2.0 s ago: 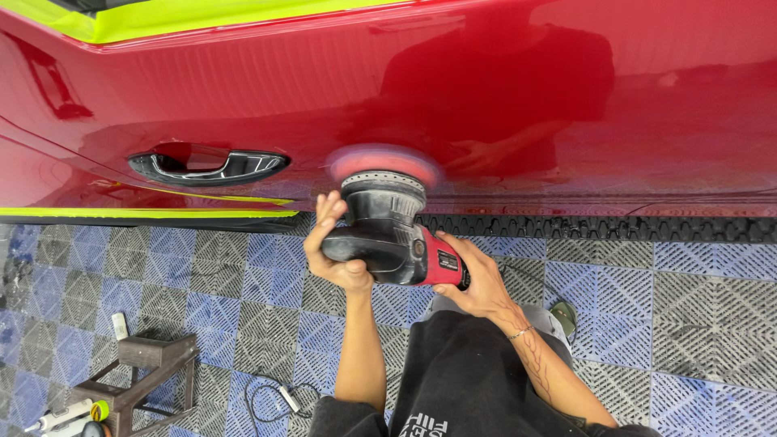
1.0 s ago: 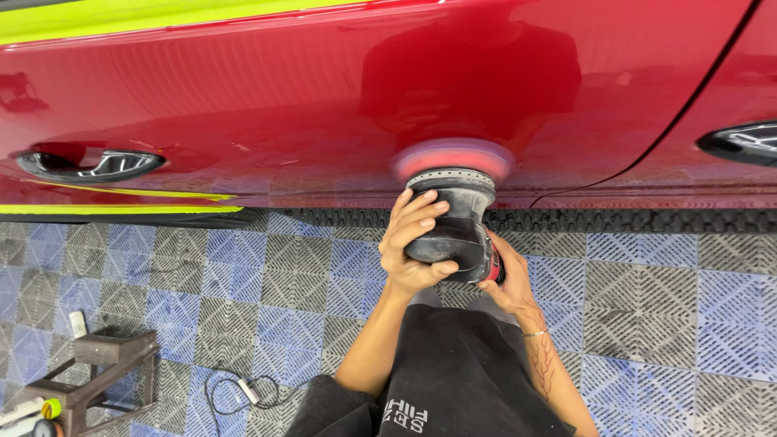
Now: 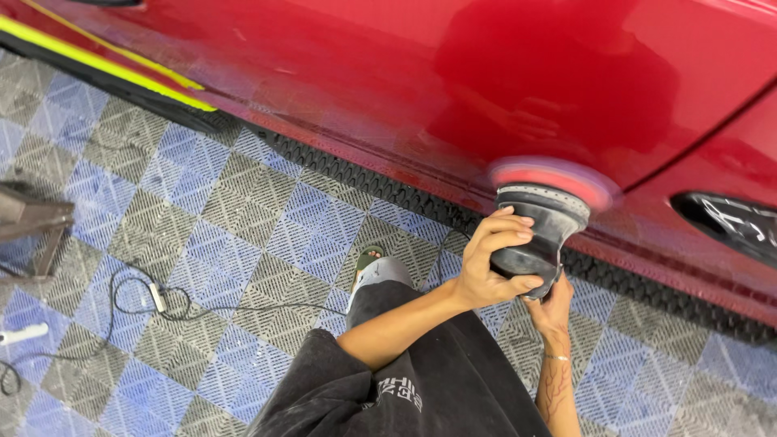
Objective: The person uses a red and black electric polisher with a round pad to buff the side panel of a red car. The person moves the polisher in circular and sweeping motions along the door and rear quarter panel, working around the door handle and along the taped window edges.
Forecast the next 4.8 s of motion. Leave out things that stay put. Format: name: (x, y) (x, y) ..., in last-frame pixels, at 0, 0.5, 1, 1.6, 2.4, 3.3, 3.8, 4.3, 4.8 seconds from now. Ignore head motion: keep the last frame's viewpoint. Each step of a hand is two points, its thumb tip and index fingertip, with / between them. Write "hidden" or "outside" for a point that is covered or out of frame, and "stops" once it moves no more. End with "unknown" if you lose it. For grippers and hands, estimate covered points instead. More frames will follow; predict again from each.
red and black electric polisher: (540, 234) (422, 219) (308, 205) (243, 199) (319, 203) (377, 224) (355, 209) (290, 185) (236, 172)
left hand: (546, 283)/(525, 235) (372, 248)/(366, 202) (220, 216)/(236, 179) (162, 185)/(176, 158) (250, 197)/(259, 171) (313, 222)/(325, 198) (296, 208)/(305, 186) (240, 182)/(249, 162) (189, 172)/(201, 155)
right hand: (518, 288)/(537, 259) (434, 283)/(462, 235) (351, 272)/(366, 216) (293, 254)/(290, 199) (367, 254)/(364, 205) (428, 280)/(426, 229) (402, 260)/(399, 211) (330, 231)/(325, 186) (269, 213)/(264, 169)

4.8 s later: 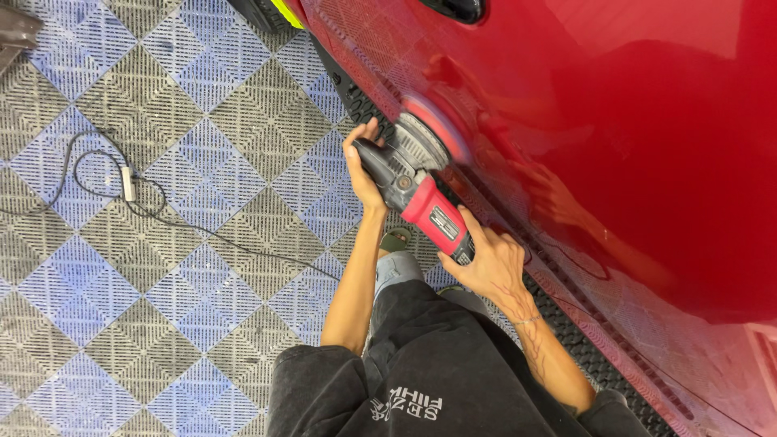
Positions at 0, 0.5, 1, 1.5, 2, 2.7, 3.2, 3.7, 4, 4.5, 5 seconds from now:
red and black electric polisher: (415, 182) (453, 204) (529, 255) (581, 303) (648, 350) (771, 405) outside outside outside outside outside
left hand: (347, 148)/(362, 126) (392, 171)/(410, 152) (468, 222)/(484, 210) (523, 273)/(534, 255) (639, 358)/(622, 299) outside outside outside outside outside outside
right hand: (444, 255)/(463, 206) (482, 278)/(502, 230) (554, 324)/(576, 281) (611, 374)/(630, 326) (629, 423)/(663, 368) outside/(672, 408) outside/(656, 411) outside/(674, 386) outside/(682, 368) (622, 419)/(667, 346) (647, 418)/(702, 337)

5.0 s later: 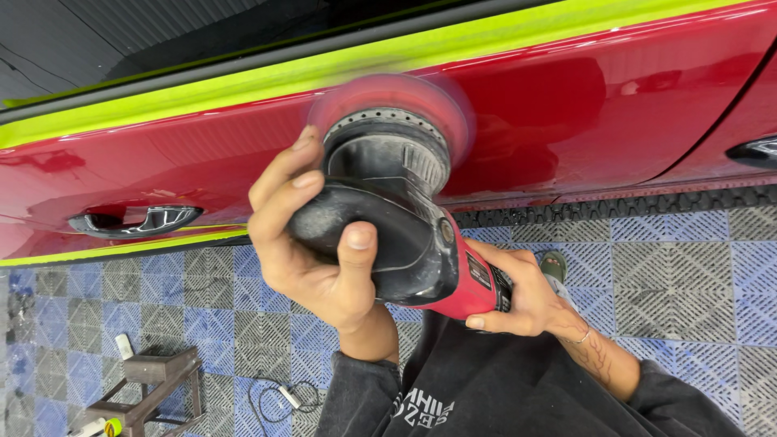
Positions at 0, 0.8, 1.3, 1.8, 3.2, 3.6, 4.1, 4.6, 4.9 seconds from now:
red and black electric polisher: (395, 218) (228, 246) (340, 269) (449, 278) (304, 336) (240, 345) (314, 327) (421, 303) (504, 276)
left hand: (368, 224)/(318, 185) (99, 267)/(61, 233) (268, 300)/(248, 269) (411, 316)/(382, 277) (236, 387)/(231, 349) (165, 388)/(162, 351) (253, 361)/(229, 328) (368, 338)/(345, 304) (469, 316)/(453, 284)
right hand: (473, 323)/(461, 238) (340, 322)/(323, 238) (425, 328)/(405, 258) (516, 343)/(503, 272) (366, 379)/(347, 316) (307, 383)/(282, 324) (375, 360)/(350, 308) (478, 346)/(459, 289) (547, 338)/(537, 279)

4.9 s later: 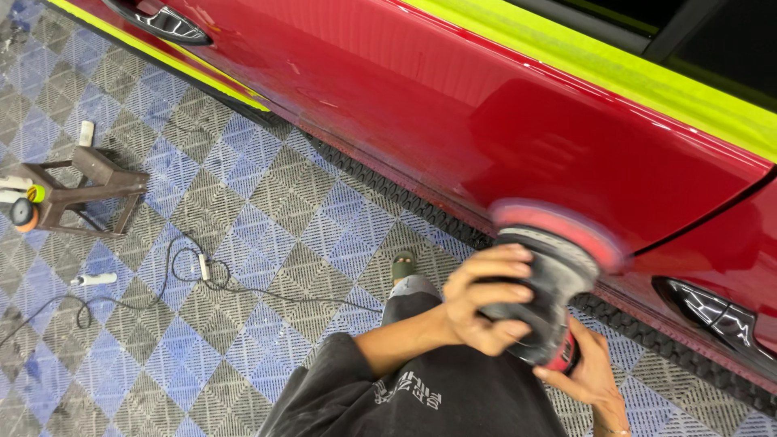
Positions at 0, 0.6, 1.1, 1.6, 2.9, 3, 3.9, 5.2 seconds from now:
red and black electric polisher: (546, 297) (679, 245) (460, 47) outside hidden hidden hidden outside
left hand: (524, 328)/(523, 287) outside unknown
right hand: (539, 371)/(557, 312) (602, 332)/(616, 269) (436, 238)/(469, 120) (401, 152)/(426, 27) (351, 59)/outside (339, 51)/outside outside (566, 214)/(516, 81)

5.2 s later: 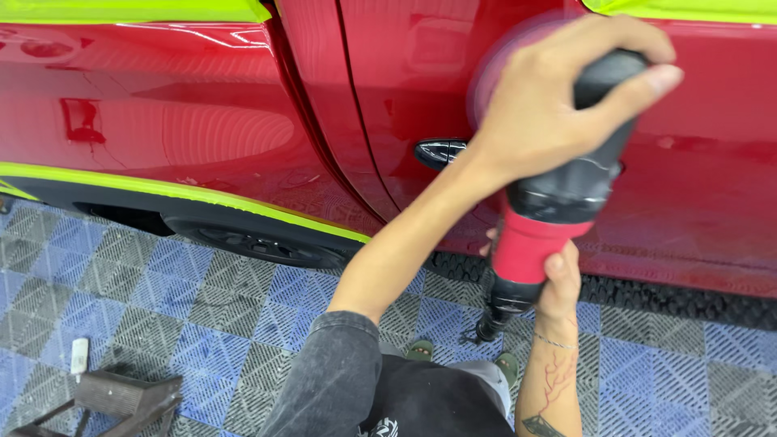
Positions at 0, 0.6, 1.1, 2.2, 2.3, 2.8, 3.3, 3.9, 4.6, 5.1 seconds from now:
red and black electric polisher: (565, 182) (582, 178) (405, 169) (360, 186) (362, 189) (383, 210) (395, 233) (416, 209) (466, 212) (507, 219)
left hand: (662, 84)/(652, 68) (683, 94)/(678, 65) (398, 65)/(399, 54) (335, 100)/(339, 87) (335, 108)/(339, 95) (357, 159)/(360, 145) (373, 201)/(373, 186) (403, 148)/(402, 130) (481, 145)/(474, 122) (551, 148)/(540, 127)
right hand: (556, 259)/(518, 214) (573, 262)/(534, 213) (430, 246)/(428, 198) (384, 262)/(394, 212) (385, 265)/(395, 213) (401, 283)/(413, 227) (413, 300)/(426, 241) (431, 283)/(442, 221) (476, 280)/(473, 225) (511, 281)/(498, 249)

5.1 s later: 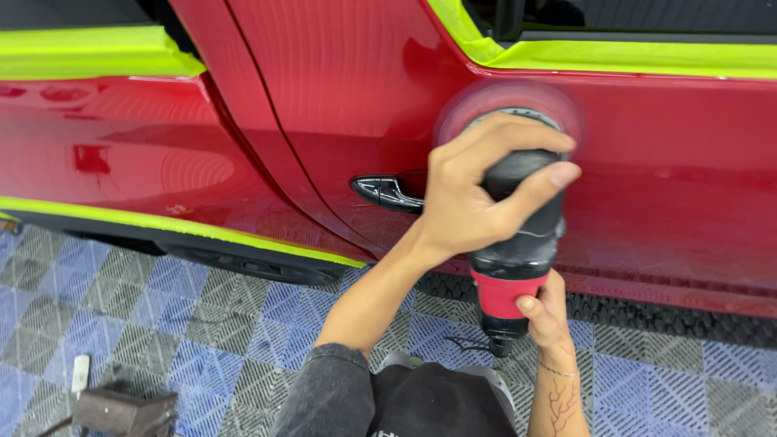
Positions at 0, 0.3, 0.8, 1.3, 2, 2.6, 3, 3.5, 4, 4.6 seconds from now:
red and black electric polisher: (516, 237) (551, 237) (583, 242) (543, 201) (529, 178) (494, 165) (466, 167) (442, 169) (504, 155) (529, 148)
left hand: (565, 171)/(554, 150) (622, 184)/(610, 164) (679, 193)/(670, 169) (615, 120)/(602, 101) (581, 91)/(569, 75) (513, 86)/(506, 71) (470, 101)/(463, 86) (420, 90)/(415, 76) (531, 43)/(532, 15) (593, 18)/outside
right hand: (521, 298)/(504, 263) (553, 306)/(536, 256) (586, 310)/(576, 268) (545, 263)/(536, 225) (531, 250)/(533, 196) (500, 244)/(514, 182) (480, 248)/(493, 182) (461, 254)/(476, 179) (511, 243)/(522, 173) (534, 230)/(541, 166)

